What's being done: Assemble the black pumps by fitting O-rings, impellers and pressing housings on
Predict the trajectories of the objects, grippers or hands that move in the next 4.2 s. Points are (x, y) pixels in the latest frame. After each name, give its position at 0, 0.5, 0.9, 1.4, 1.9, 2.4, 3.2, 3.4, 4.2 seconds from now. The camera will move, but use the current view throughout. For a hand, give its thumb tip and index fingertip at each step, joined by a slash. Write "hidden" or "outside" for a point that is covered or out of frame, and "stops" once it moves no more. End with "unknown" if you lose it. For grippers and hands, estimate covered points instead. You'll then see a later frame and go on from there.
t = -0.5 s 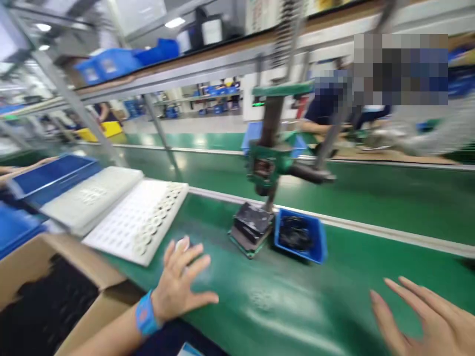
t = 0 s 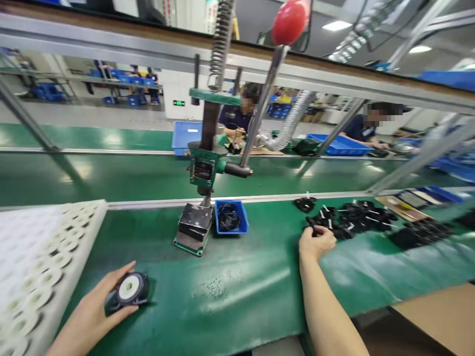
black pump body with white impeller: (131, 290) (183, 289) (183, 289) (187, 288) (183, 289) (182, 287) (173, 290) stops
black pump housing with white shaft: (312, 227) (312, 223) (305, 231) (292, 245) (251, 291) (229, 279) (192, 280) stops
left hand: (134, 297)/(133, 261) (185, 297)/(183, 269) (182, 298)/(180, 268) (186, 301)/(180, 262) (188, 307)/(180, 264) (188, 306)/(180, 262) (186, 311)/(180, 259) (187, 311)/(180, 258) (188, 307)/(183, 273)
right hand: (309, 218)/(318, 220) (301, 227)/(311, 225) (296, 225)/(304, 220) (291, 256)/(285, 251) (240, 291)/(240, 277) (220, 280)/(222, 269) (175, 288)/(176, 275) stops

